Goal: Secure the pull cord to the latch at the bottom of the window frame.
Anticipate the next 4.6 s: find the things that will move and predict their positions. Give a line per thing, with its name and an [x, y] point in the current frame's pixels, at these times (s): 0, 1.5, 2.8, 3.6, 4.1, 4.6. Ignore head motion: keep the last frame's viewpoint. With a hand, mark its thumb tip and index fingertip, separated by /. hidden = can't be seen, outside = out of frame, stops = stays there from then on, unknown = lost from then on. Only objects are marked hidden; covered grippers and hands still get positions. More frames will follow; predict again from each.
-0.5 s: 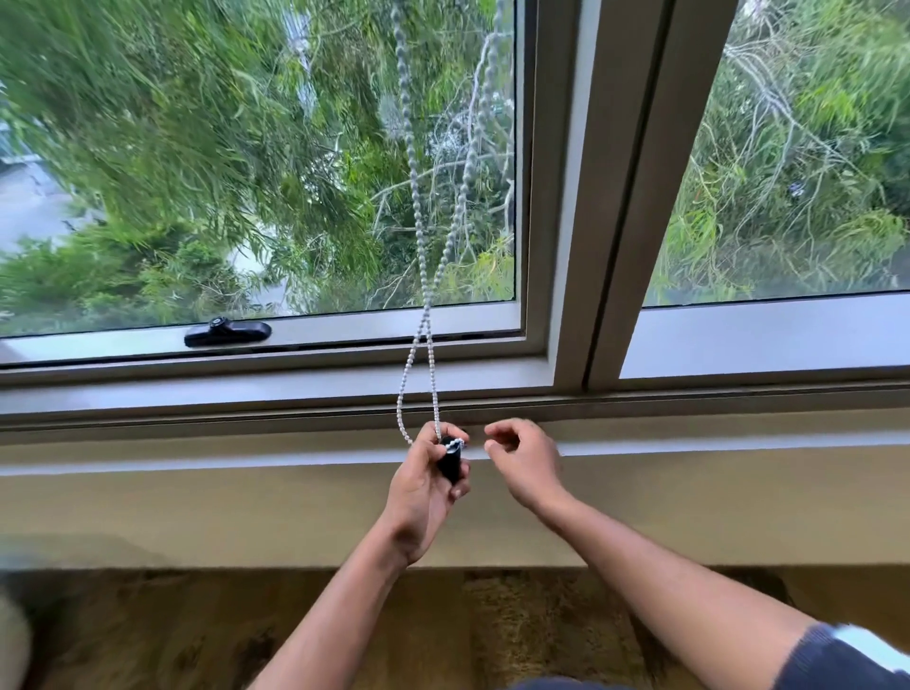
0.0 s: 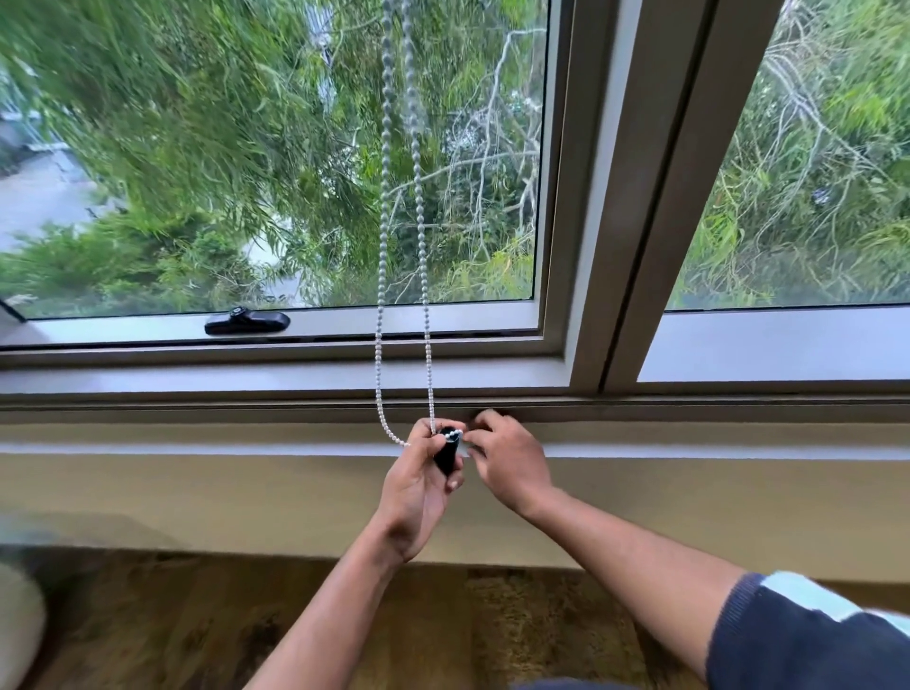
white beaded pull cord: [425, 292] [492, 300] [568, 299] [709, 324] [646, 301] [613, 291]
black cord weight: [446, 451] [475, 449] [476, 448] [488, 449] [496, 464] [502, 463]
left hand: [445, 438]/[459, 428] [471, 450]/[476, 437] [485, 487]/[482, 443] [490, 481]/[492, 430] [491, 483]/[515, 466] [503, 484]/[519, 478]
right hand: [471, 444]/[464, 436] [489, 441]/[488, 412] [503, 448]/[492, 421] [517, 451]/[497, 419] [527, 455]/[502, 432] [530, 452]/[511, 429]

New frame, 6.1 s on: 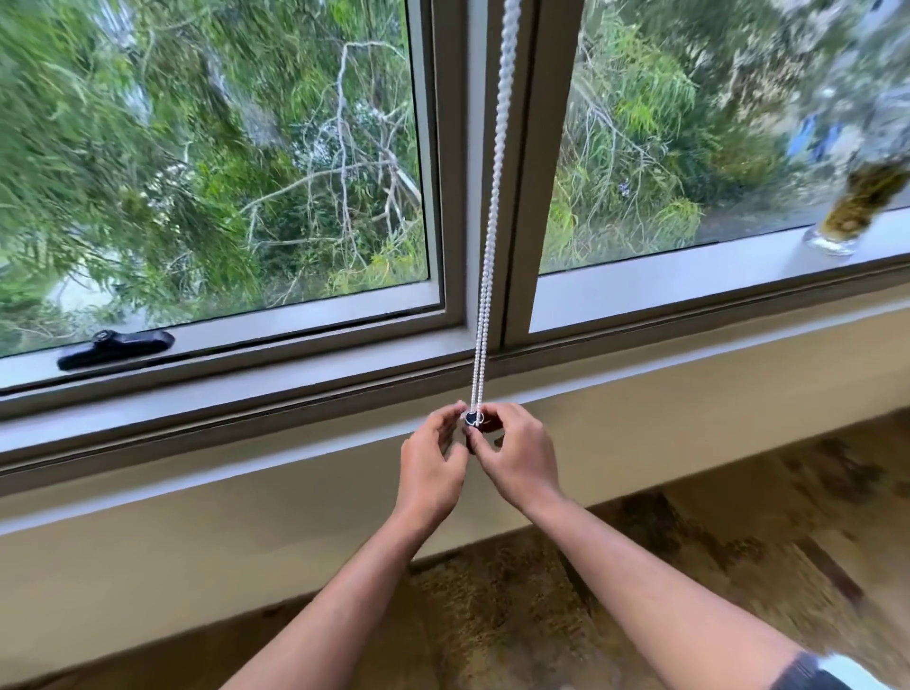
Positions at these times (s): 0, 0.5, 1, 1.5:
white beaded pull cord: [488, 270] [483, 237] [491, 217] [497, 210]
black cord weight: [473, 430] [509, 427] [526, 434] [513, 442]
left hand: [454, 445]/[462, 408] [497, 446]/[497, 413] [520, 462]/[516, 422] [497, 466]/[481, 429]
right hand: [469, 427]/[474, 412] [509, 438]/[513, 405] [530, 448]/[523, 420] [518, 456]/[515, 425]

